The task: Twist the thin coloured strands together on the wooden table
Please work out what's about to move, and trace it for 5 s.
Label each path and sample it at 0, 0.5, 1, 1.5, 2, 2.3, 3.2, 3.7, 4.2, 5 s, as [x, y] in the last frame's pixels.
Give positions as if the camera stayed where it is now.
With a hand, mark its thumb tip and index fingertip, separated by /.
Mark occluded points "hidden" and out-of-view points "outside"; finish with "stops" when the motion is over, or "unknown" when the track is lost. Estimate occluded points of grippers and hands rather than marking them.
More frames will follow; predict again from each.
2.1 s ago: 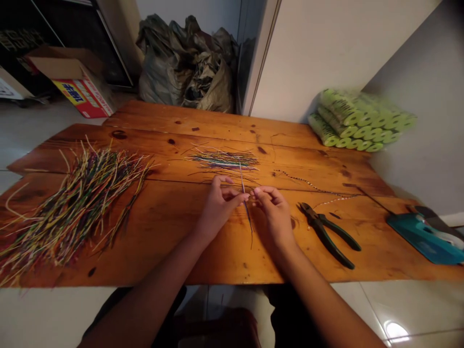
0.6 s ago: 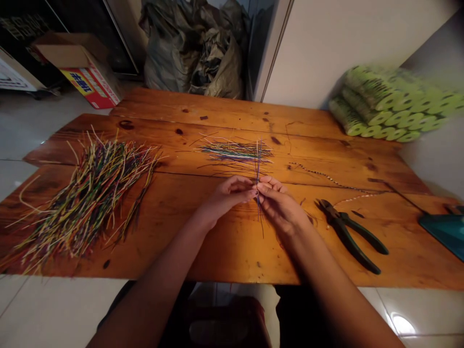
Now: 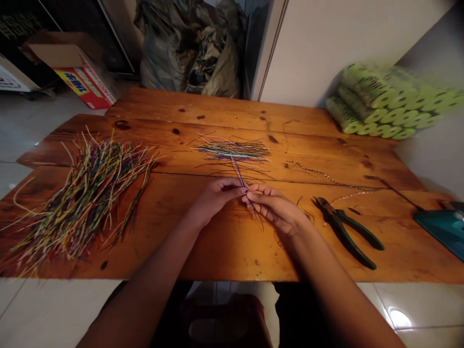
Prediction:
small bunch of purple, white and dark strands: [246, 189] [246, 191] [240, 192] [242, 185] [242, 188] [242, 191] [243, 189] [236, 188] [243, 185] [241, 185]
left hand: [249, 189]/[249, 191] [249, 197]/[252, 192] [249, 196]/[244, 195] [247, 188]/[246, 185] [243, 190]/[246, 190] [242, 195]/[242, 193] [243, 190]/[244, 188] [243, 191]/[242, 194] [243, 192]/[244, 186] [242, 189]/[243, 182]
right hand: [248, 195]/[247, 191] [250, 194]/[249, 188] [245, 195]/[250, 190] [247, 192]/[252, 188] [247, 192]/[251, 189] [248, 194]/[248, 187] [250, 189]/[259, 179] [252, 192]/[253, 188] [252, 188]/[263, 181] [253, 189]/[261, 184]

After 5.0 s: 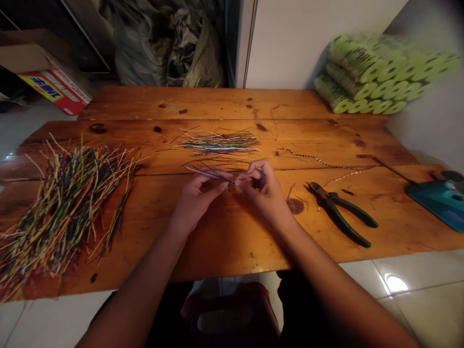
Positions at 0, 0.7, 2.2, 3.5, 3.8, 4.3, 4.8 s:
left hand: [229, 183]/[230, 176] [230, 184]/[230, 185] [229, 185]/[231, 185] [230, 188]/[236, 184] [229, 189]/[236, 182] [226, 181]/[227, 182] [230, 185]/[231, 188]
right hand: [241, 183]/[248, 176] [240, 186]/[244, 181] [236, 184]/[238, 193] [238, 187]/[239, 196] [242, 182]/[241, 194] [239, 177]/[239, 187] [235, 188]/[240, 187]

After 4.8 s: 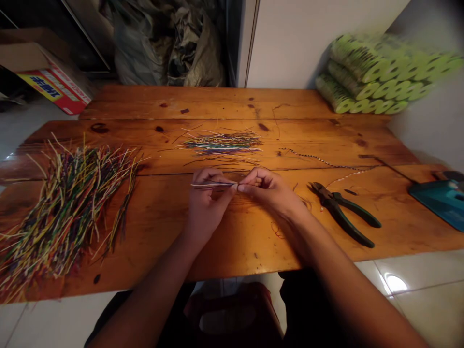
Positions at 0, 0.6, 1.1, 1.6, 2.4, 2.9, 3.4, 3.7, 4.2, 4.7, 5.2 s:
small bunch of purple, white and dark strands: [233, 185] [232, 179] [228, 171] [227, 173] [226, 164] [50, 220] hidden hidden hidden hidden hidden
small bunch of pink, white and purple strands: hidden hidden hidden hidden hidden hidden hidden hidden hidden [236, 131] [226, 153]
left hand: [234, 185]/[234, 188] [233, 180]/[231, 182] [225, 173]/[225, 172] [225, 173]/[225, 174] [216, 166]/[222, 169] [221, 172]/[228, 178] [233, 174]/[236, 184] [249, 200]/[255, 204] [247, 197]/[251, 200] [236, 186]/[241, 190] [211, 160]/[218, 157]
right hand: [240, 188]/[244, 187] [241, 182]/[238, 181] [240, 180]/[236, 179] [238, 181]/[234, 182] [239, 177]/[234, 186] [52, 214]/[64, 232] [208, 158]/[200, 159] [236, 152]/[233, 151] [239, 148]/[241, 150] [239, 133]/[240, 138] [225, 153]/[226, 161]

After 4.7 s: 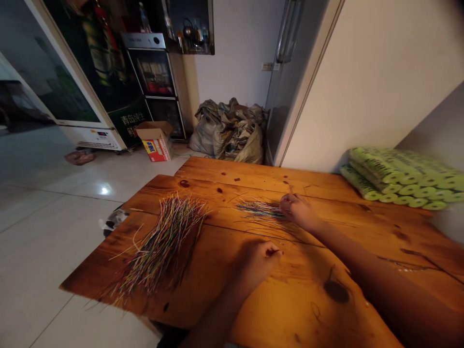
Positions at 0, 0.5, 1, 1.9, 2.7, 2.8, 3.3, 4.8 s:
small bunch of pink, white and purple strands: [279, 205] [278, 226] [275, 240] [271, 238] [257, 232] [257, 232] [263, 238] [268, 238]
thin brown tie wire: hidden hidden hidden [289, 224] [289, 224] [289, 224] [289, 224] [290, 238]
left hand: [281, 252]/[284, 257] [267, 228]/[270, 226] [272, 236]/[274, 238] [271, 237]/[271, 238] [258, 228]/[256, 228] [257, 228]/[256, 228] [265, 234]/[264, 233] [269, 235]/[268, 234]
right hand: [282, 207]/[282, 210] [278, 226]/[277, 231] [276, 242]/[273, 247] [274, 241]/[273, 245] [293, 236]/[285, 230] [293, 236]/[285, 227] [291, 237]/[284, 230] [284, 241]/[281, 242]

